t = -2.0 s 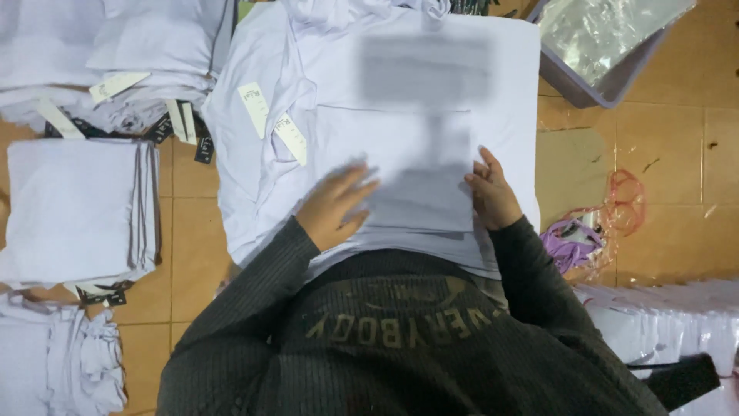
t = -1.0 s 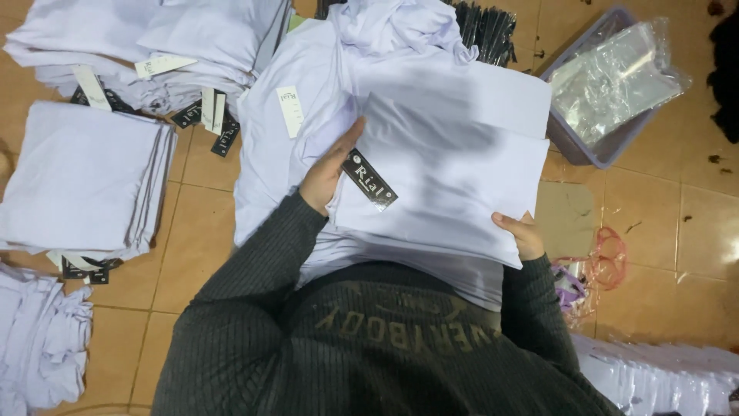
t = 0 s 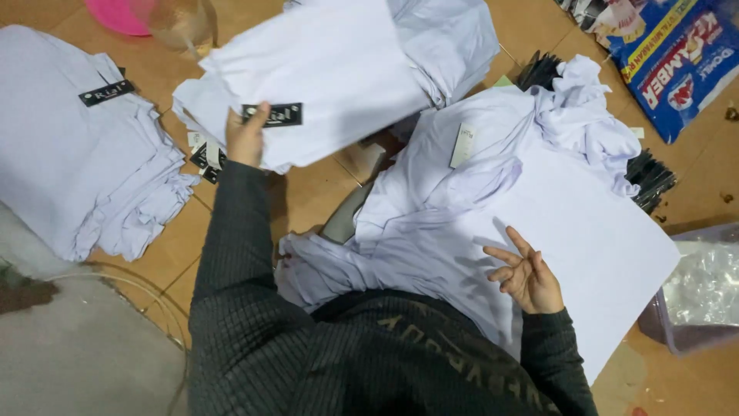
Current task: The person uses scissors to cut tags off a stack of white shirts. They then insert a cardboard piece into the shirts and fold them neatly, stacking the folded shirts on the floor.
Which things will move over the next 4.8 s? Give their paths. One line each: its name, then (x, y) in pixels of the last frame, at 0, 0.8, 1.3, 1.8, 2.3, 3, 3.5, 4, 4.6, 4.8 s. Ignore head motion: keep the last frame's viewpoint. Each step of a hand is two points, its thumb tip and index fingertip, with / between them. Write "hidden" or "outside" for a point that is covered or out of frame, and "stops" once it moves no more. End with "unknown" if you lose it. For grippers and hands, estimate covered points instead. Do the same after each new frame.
folded white shirt with black tag: (318, 79) (256, 86) stops
white long-sleeved shirt: (508, 220) (508, 220) (516, 231) (539, 244) (507, 232) (509, 231) (511, 247) (524, 255) (514, 245) (523, 237)
brown cardboard insert: (618, 381) (618, 381) (618, 381) (618, 381) (618, 381) (618, 381) (618, 381) (617, 377) outside outside
left hand: (276, 103)/(261, 89) (367, 134)/(363, 107) (420, 139)/(406, 140) (507, 214)/(536, 197) (382, 178)/(381, 146) (383, 195)/(371, 187) (387, 197)/(370, 199) (390, 199)/(374, 205) (383, 202)/(368, 207) (395, 210)/(371, 215)
right hand: (541, 253)/(510, 230) (551, 265)/(559, 252) (542, 268)/(556, 252) (542, 269)/(557, 252) (539, 265)/(554, 248) (562, 309)/(587, 294) (556, 373)/(563, 374) (556, 368)/(557, 368) outside outside

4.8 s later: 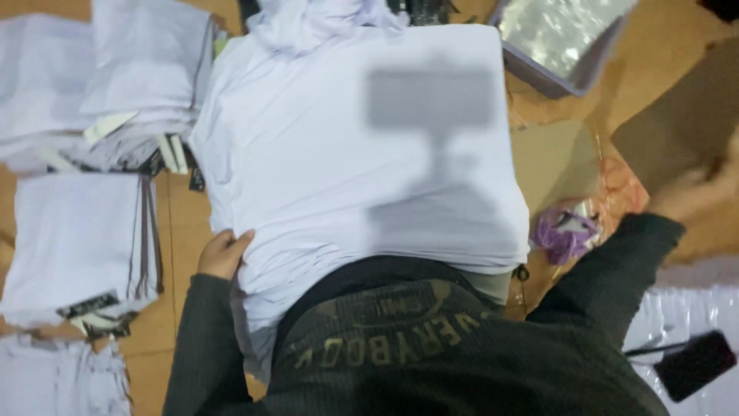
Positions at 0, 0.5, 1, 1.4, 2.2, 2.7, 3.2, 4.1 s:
white long-sleeved shirt: (358, 150) (335, 194) (353, 211) (355, 209) (348, 221) (343, 224) (391, 213) (385, 153)
brown cardboard insert: (681, 121) (368, 100) (313, 136) stops
left hand: (246, 231)/(232, 254) (243, 229)/(247, 228) (269, 261)/(269, 252) (283, 292)/(281, 284) (233, 305)/(230, 308) (199, 376)/(202, 383) (193, 264)/(202, 265) (282, 141)/(270, 145)
right hand: (700, 147)/(699, 134) (420, 132)/(424, 118) (365, 142)/(376, 124) (365, 158)/(380, 116) (352, 259)/(335, 215) (379, 241)/(348, 213) (553, 215)/(547, 201) (571, 115)/(578, 103)

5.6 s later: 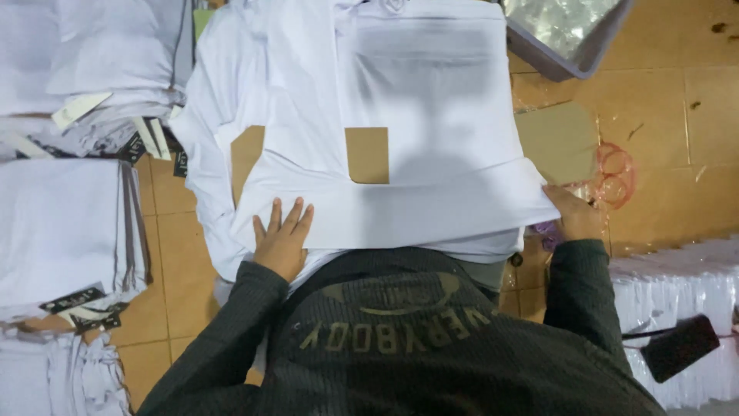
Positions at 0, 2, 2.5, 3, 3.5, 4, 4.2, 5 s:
white long-sleeved shirt: (381, 194) (354, 187) (369, 161) (366, 161) (371, 161) (352, 152) (348, 154) (360, 139)
left hand: (300, 245)/(308, 205) (256, 161)/(257, 158) (256, 173)/(270, 175) (259, 174)/(275, 173) (295, 151)/(286, 139) (303, 145)/(281, 119) (297, 144)/(279, 127) (264, 40)/(255, 39)
right hand: (553, 202)/(541, 187) (557, 2)/outside (539, 155)/(524, 156) (438, 165)/(440, 167) (394, 142)/(390, 138) (365, 128)/(364, 119) (370, 125)/(365, 122) (362, 127)/(359, 114)

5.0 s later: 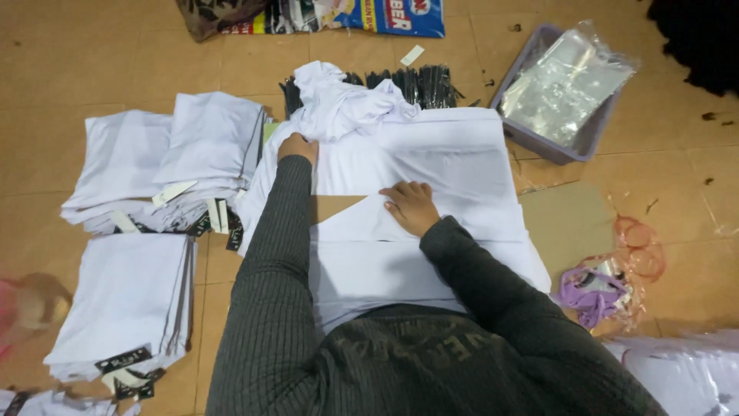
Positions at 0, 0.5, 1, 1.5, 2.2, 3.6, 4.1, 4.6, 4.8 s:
white long-sleeved shirt: (387, 214) (388, 210) (377, 223) (385, 221) (392, 228) (373, 224) (376, 225) (396, 236) (407, 240)
left hand: (312, 143)/(306, 142) (312, 134)/(308, 136) (313, 247)/(303, 262) (304, 241)/(307, 248) (295, 241)/(300, 250) (309, 250)/(308, 247) (306, 262)/(317, 255) (313, 255)/(311, 257) (322, 248)/(314, 243)
right hand: (388, 202)/(385, 192) (389, 202)/(384, 181) (400, 208)/(388, 199) (515, 206)/(518, 197) (546, 259)/(545, 258) (348, 129)/(360, 128) (615, 257)/(612, 262) (609, 243)/(631, 243) (540, 246)/(546, 235)

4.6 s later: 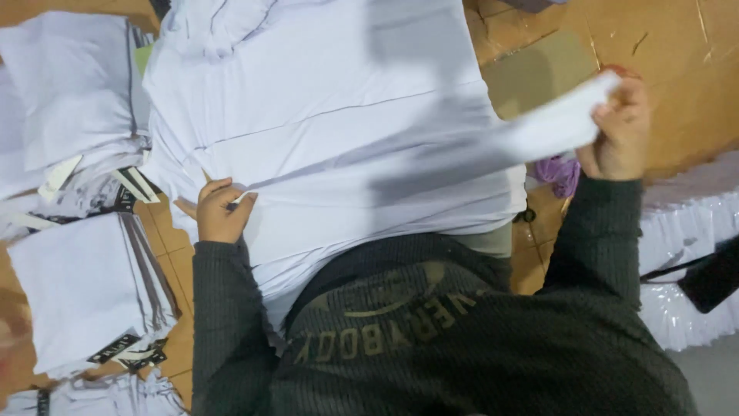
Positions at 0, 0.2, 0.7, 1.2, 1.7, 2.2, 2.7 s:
white long-sleeved shirt: (341, 156) (359, 153) (364, 150) (364, 144) (377, 145) (366, 139) (355, 147)
left hand: (256, 197)/(254, 200) (262, 187)/(252, 183) (394, 192)/(404, 167) (397, 219)/(402, 160) stops
right hand: (595, 107)/(621, 102) (514, 122)/(521, 106) (523, 95)/(512, 92) (495, 112)/(491, 108) (484, 105)/(489, 88) (477, 114)/(465, 97) (500, 121)/(492, 122)

